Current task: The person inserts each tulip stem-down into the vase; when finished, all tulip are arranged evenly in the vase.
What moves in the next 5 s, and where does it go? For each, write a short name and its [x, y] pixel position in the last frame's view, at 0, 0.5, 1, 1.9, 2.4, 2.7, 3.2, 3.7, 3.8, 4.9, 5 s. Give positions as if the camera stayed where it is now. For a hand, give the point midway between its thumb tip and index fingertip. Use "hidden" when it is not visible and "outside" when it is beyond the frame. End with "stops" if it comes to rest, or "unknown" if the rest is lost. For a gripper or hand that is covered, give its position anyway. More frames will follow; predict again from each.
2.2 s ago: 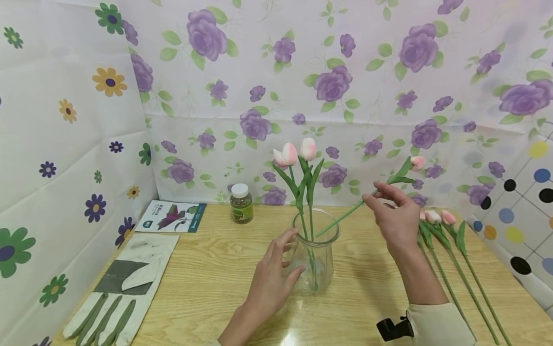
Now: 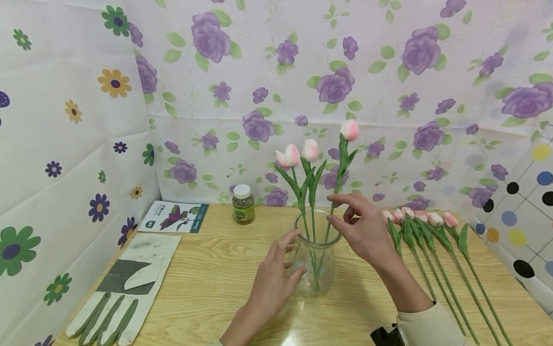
pink artificial tulip: [334, 196] [328, 198] [326, 201] [321, 208] stops
right hand: [324, 207] [319, 211] [316, 213] [323, 211] [344, 210] [360, 215] [382, 225] [390, 235] [390, 236] [392, 256] [391, 257]

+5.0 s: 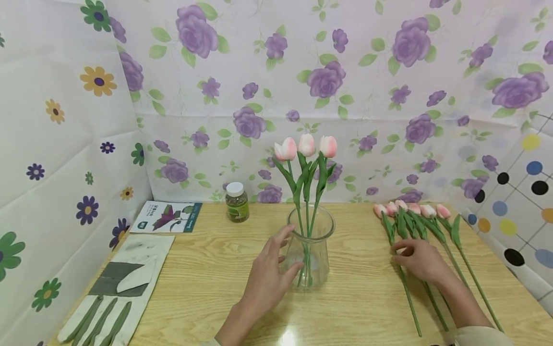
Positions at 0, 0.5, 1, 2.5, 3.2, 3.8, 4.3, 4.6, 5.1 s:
pink artificial tulip: [397, 259] [397, 259] [387, 260] [371, 249] [369, 236] [367, 228] [368, 218] [366, 212] [363, 202]
right hand: [384, 250] [383, 255] [376, 258] [362, 237] [361, 223] [360, 213] [360, 205] [359, 199] [358, 192]

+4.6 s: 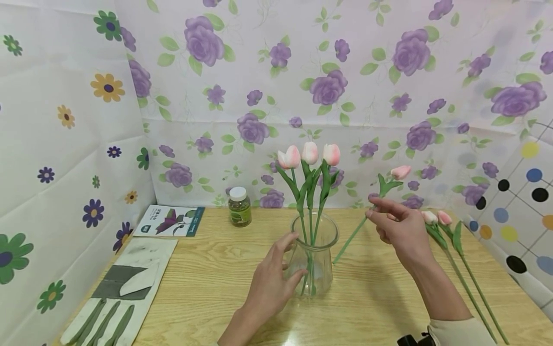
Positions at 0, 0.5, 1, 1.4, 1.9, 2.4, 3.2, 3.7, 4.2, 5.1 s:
pink artificial tulip: [370, 213] [367, 204] [369, 200] [369, 197] [369, 191] [357, 192] [343, 202] [338, 204] [335, 208] [337, 219]
right hand: [361, 204] [360, 197] [360, 193] [359, 192] [356, 190] [343, 197] [330, 210] [326, 213] [322, 218] [336, 224]

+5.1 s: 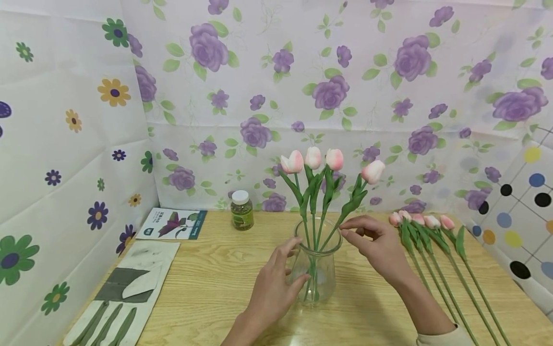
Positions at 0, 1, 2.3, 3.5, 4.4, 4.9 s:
pink artificial tulip: [416, 262] [416, 262] [416, 262] [419, 263] [408, 267] [403, 261]
right hand: [338, 227] [381, 231] [405, 243] [402, 258] [392, 260] [388, 252]

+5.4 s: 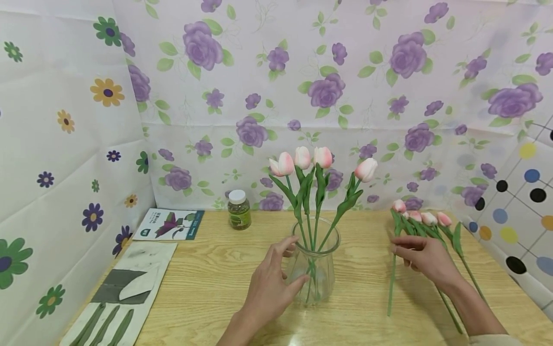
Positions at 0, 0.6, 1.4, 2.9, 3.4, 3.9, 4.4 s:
pink artificial tulip: [395, 252] [393, 244] [395, 236] [390, 215] [387, 207] [388, 200] [387, 196]
right hand: [385, 242] [384, 232] [385, 226] [382, 205] [381, 197] [381, 195] [375, 196]

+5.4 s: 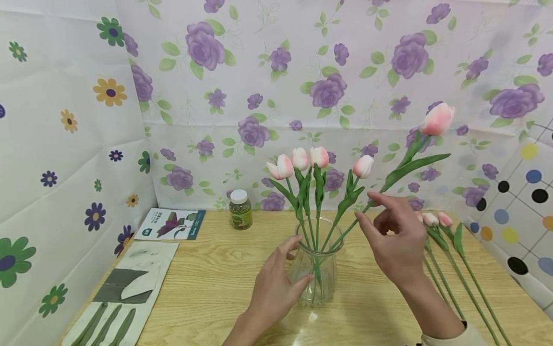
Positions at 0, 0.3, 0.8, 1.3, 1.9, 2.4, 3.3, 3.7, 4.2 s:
pink artificial tulip: [377, 197] [359, 202] [340, 210] [332, 212] [323, 216] stops
right hand: [357, 206] [342, 209] [324, 218] [320, 224] [317, 228] [330, 231] [395, 224] [410, 230] [411, 242]

